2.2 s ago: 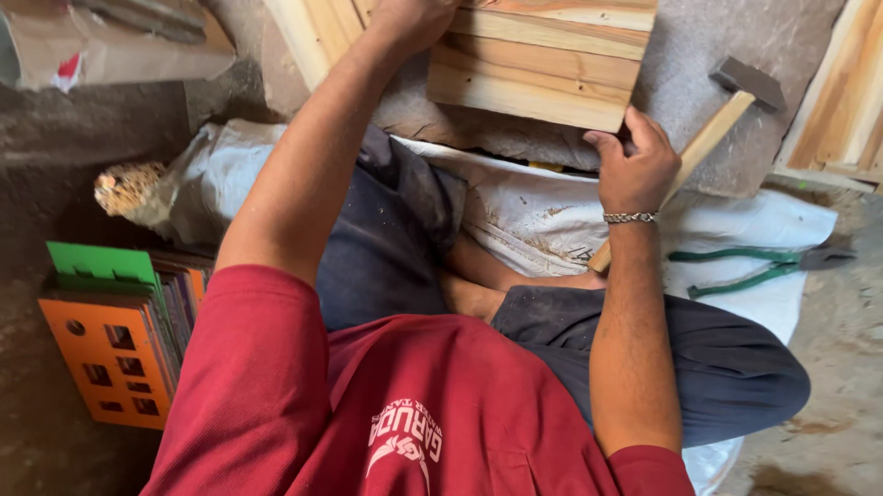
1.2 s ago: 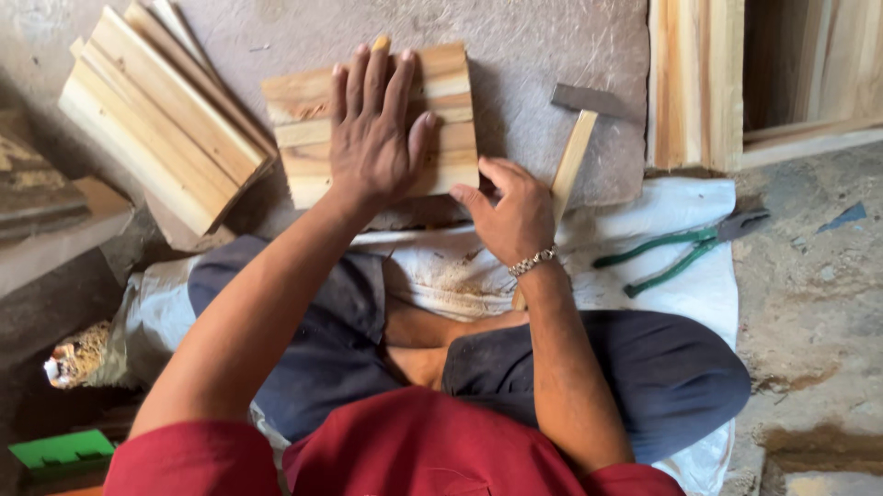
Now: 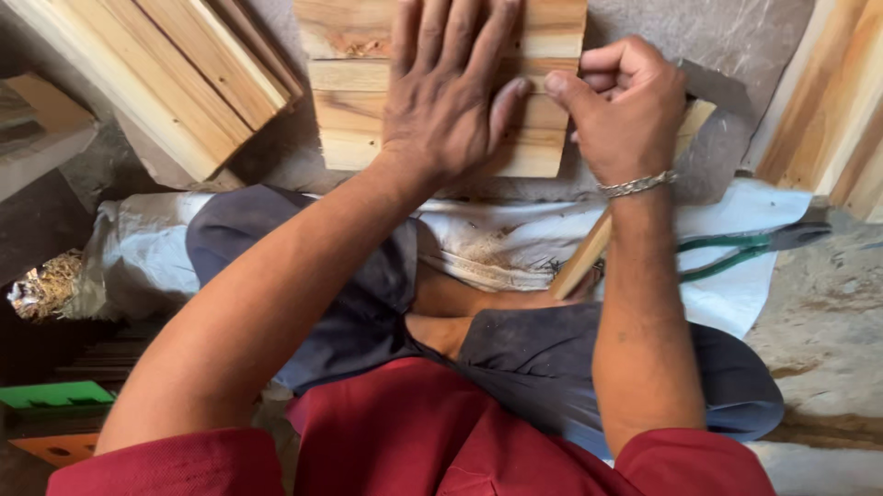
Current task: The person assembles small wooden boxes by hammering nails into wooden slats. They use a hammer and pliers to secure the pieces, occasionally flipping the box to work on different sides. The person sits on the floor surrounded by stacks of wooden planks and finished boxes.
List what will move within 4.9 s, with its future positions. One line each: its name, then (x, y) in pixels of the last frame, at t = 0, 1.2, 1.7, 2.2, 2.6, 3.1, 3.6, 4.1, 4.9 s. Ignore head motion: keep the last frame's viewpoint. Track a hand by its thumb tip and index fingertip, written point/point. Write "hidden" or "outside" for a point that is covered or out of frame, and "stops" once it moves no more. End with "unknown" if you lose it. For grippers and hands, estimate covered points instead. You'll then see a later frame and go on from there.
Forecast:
slatted wooden box panel: (439, 80) (429, 97) (441, 114) (435, 109) (429, 105) (433, 104) (438, 111) (431, 96) (455, 77)
small metal nail: hidden hidden hidden hidden hidden hidden (482, 238) (494, 40) hidden
left hand: (514, 98)/(495, 11) (507, 76)/outside (503, 213)/(486, 181) (576, 306)/(547, 282) (580, 312)/(550, 285) (535, 293)/(540, 282) (478, 232)/(479, 235) (541, 20)/(536, 11) (570, 32)/(587, 12)
right hand: (548, 87)/(572, 80) (513, 141)/(515, 58) (539, 119)/(556, 100) unknown

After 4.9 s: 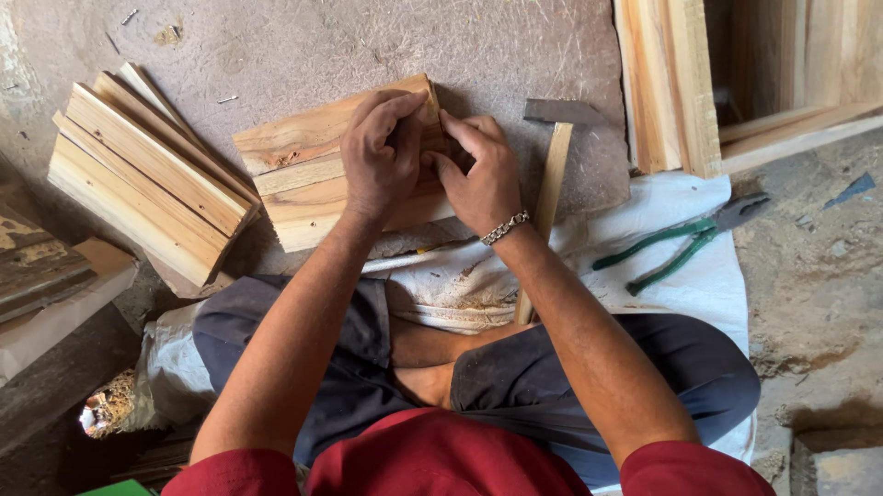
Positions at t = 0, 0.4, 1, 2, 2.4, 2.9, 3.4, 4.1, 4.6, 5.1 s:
slatted wooden box panel: (345, 163) (348, 164) (352, 167) (353, 165) (355, 163) (353, 159) (325, 156) stops
wooden-handled hammer: (549, 193) (547, 195) (519, 196) (620, 115) (568, 103) (535, 179) (514, 188) (509, 189) (511, 188) (518, 194)
left hand: (417, 110)/(420, 95) (417, 114)/(423, 102) (427, 127)/(409, 85) (413, 126)/(360, 62) (404, 116)/(368, 63) (401, 107)/(371, 67) (418, 191)/(410, 184) (504, 312)/(498, 299) (457, 301)/(454, 296) (430, 254)/(434, 236)
right hand: (434, 155)/(443, 110) (505, 220)/(545, 187) (477, 265)/(509, 204) (487, 274)/(520, 238) (504, 258)/(527, 228) (487, 270)/(496, 234) (496, 239)/(533, 182) (499, 242)/(536, 182) (498, 249)/(532, 190) (504, 249)/(539, 193)

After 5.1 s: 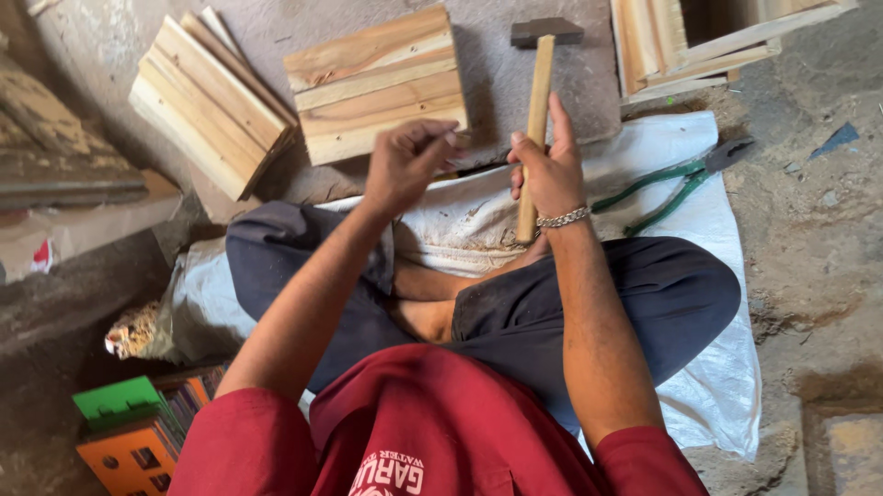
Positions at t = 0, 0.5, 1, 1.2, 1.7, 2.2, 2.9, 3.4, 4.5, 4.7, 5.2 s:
wooden-handled hammer: (538, 117) (538, 99) (535, 90) (533, 97) (481, 92) (463, 86) (455, 50) (476, 76) (527, 114) stops
left hand: (449, 140)/(454, 127) (447, 40)/(449, 30) (446, 41)/(450, 29) (444, 44)/(448, 32) (449, 57)/(434, 16) (446, 56)/outside (431, 54)/outside (432, 50)/(400, 6) (457, 116)/(440, 103) (512, 238)/(512, 230) (529, 243)/(529, 231)
right hand: (515, 137)/(551, 93) (515, 119)/(551, 76) (522, 123)/(543, 90) (516, 130)/(543, 95) (478, 162)/(492, 108) (471, 165)/(480, 111) (480, 143)/(490, 87) (479, 163)/(486, 117) (508, 152)/(543, 105) stops

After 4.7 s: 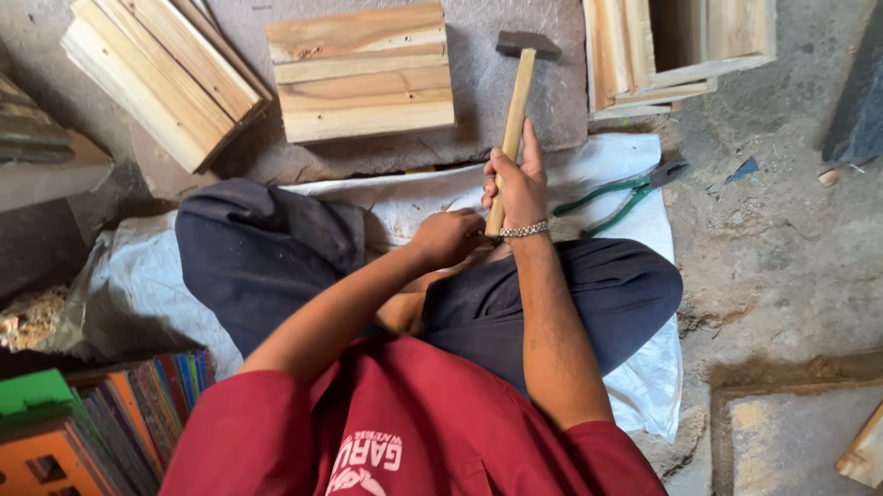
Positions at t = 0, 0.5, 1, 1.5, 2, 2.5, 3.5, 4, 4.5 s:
wooden-handled hammer: (513, 124) (518, 126) (519, 124) (518, 119) (519, 105) (513, 101) (490, 48) (522, 26) outside
left hand: (485, 236)/(484, 229) (498, 243)/(498, 232) (450, 172)/(446, 170) (435, 66)/(437, 65) (443, 41)/(446, 29) (440, 40)/(448, 29) (442, 56)/outside (435, 58)/outside (428, 52)/(407, 6)
right hand: (496, 151)/(525, 115) (498, 153)/(530, 117) (500, 151)/(530, 114) (498, 147)/(531, 112) (498, 139)/(528, 107) (504, 136)/(525, 112) (481, 145)/(497, 96) (493, 143)/(518, 97) (519, 122)/(571, 73)

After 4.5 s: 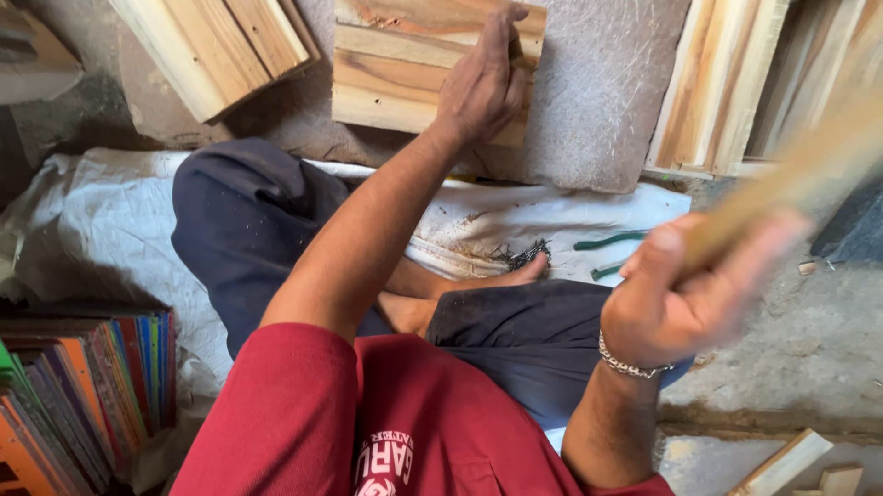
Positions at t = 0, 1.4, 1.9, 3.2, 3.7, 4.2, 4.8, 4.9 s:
slatted wooden box panel: (436, 65) (442, 73) (434, 64) (401, 48) stops
wooden-handled hammer: (814, 165) (559, 190) (583, 171) (609, 191) (608, 183) (557, 195) (550, 179) (560, 179)
left hand: (516, 66)/(516, 10) (516, 64)/(499, 9) (516, 60)/(515, 24) (512, 273)/(509, 263) (452, 184)/(462, 172) (390, 57)/(406, 57) (456, 58)/(461, 61) (491, 57)/(492, 61)
right hand: (652, 242)/(733, 220) (528, 252)/(560, 213) (551, 217)/(594, 176) (591, 208)/(617, 178) (586, 205)/(613, 177) (538, 237)/(563, 203) (527, 219)/(550, 186) (538, 218)/(561, 187)

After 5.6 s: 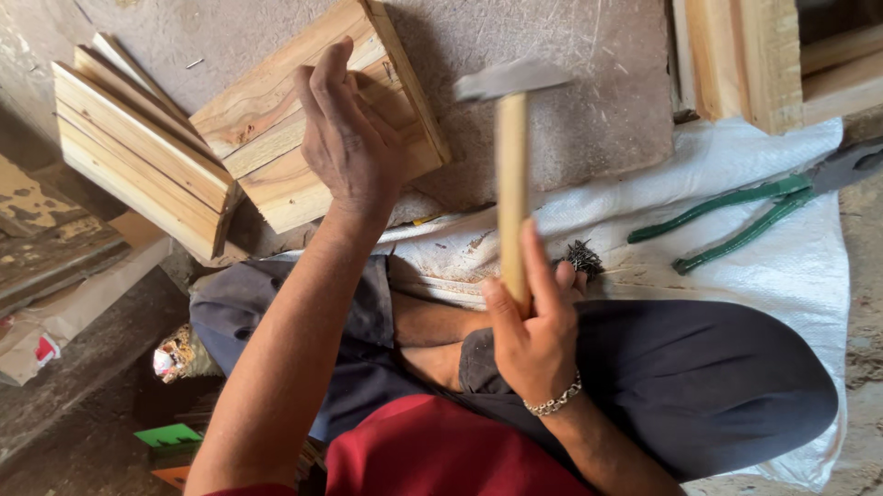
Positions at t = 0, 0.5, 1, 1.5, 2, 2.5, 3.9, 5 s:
wooden-handled hammer: (513, 186) (496, 185) (477, 202) (460, 233) (464, 221) (514, 221) (501, 235) (420, 268)
left hand: (344, 82)/(336, 45) (347, 75)/(331, 33) (344, 84)/(327, 41) (326, 93)/(319, 72) (358, 129)/(350, 127) (390, 135)/(392, 125) (410, 127)/(398, 111) (421, 115)/(307, 67)
right hand: (484, 287)/(527, 225) (471, 280)/(509, 217) (468, 297)/(498, 239) (479, 304)/(479, 259) (477, 300)/(492, 246) (494, 293)/(529, 221) (493, 314)/(521, 275) (453, 346)/(433, 343)

